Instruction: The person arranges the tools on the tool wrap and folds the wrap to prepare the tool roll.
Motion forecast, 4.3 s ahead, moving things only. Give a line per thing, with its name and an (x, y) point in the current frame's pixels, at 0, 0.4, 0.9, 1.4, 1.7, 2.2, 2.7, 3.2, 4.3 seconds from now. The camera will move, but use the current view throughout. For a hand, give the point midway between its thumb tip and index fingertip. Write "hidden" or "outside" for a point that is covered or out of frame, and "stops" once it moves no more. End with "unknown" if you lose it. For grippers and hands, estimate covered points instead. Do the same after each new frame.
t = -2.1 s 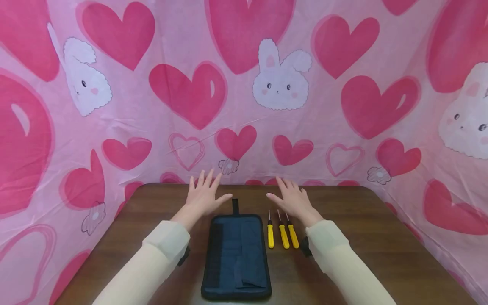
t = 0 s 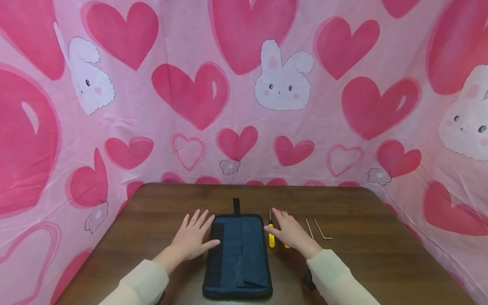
yellow-handled screwdriver: (271, 234) (271, 234) (271, 234) (271, 231) (271, 231) (271, 230) (269, 221) (260, 224) (248, 247)
right hand: (269, 220) (270, 222) (269, 228) (269, 231) (269, 231) (271, 232) (272, 227) (264, 231) (255, 250)

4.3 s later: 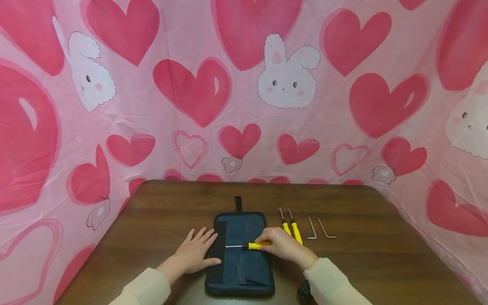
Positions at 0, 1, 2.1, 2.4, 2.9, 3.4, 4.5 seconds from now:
yellow-handled screwdriver: (251, 246) (245, 250) stops
right hand: (257, 249) (251, 253) (244, 254) (244, 254) (246, 251) (254, 239) (281, 228)

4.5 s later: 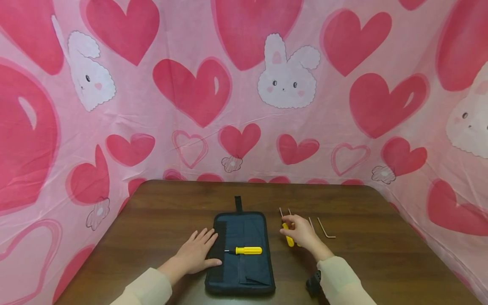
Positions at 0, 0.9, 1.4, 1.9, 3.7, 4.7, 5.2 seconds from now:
yellow-handled screwdriver: (286, 228) (284, 228) (283, 228) (283, 223) (259, 226) (250, 240) (250, 243)
right hand: (282, 228) (282, 228) (283, 229) (283, 225) (261, 230) (253, 243) (252, 246)

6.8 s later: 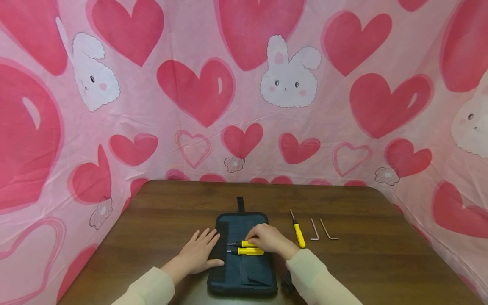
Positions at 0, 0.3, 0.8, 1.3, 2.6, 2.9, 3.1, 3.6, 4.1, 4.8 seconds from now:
right hand: (246, 246) (244, 246) (243, 247) (242, 246) (255, 232) (264, 226) (269, 223) (282, 219) (291, 220) (296, 226)

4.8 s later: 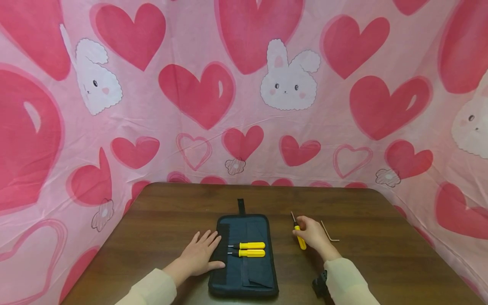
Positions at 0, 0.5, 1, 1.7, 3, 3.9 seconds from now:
yellow-handled screwdriver: (298, 230) (297, 231) (297, 230) (290, 223) (265, 223) (253, 235)
right hand: (297, 228) (297, 231) (299, 233) (292, 228) (266, 228) (256, 238)

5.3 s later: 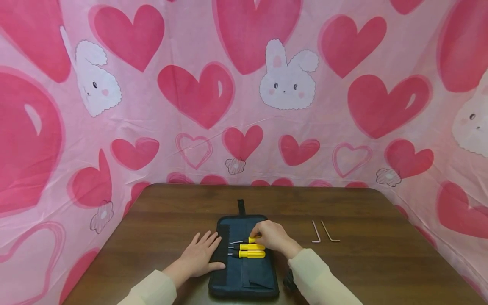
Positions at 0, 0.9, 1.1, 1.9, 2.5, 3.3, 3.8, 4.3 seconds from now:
right hand: (251, 243) (244, 243) (243, 243) (244, 241) (258, 227) (286, 213) (302, 215) (312, 221)

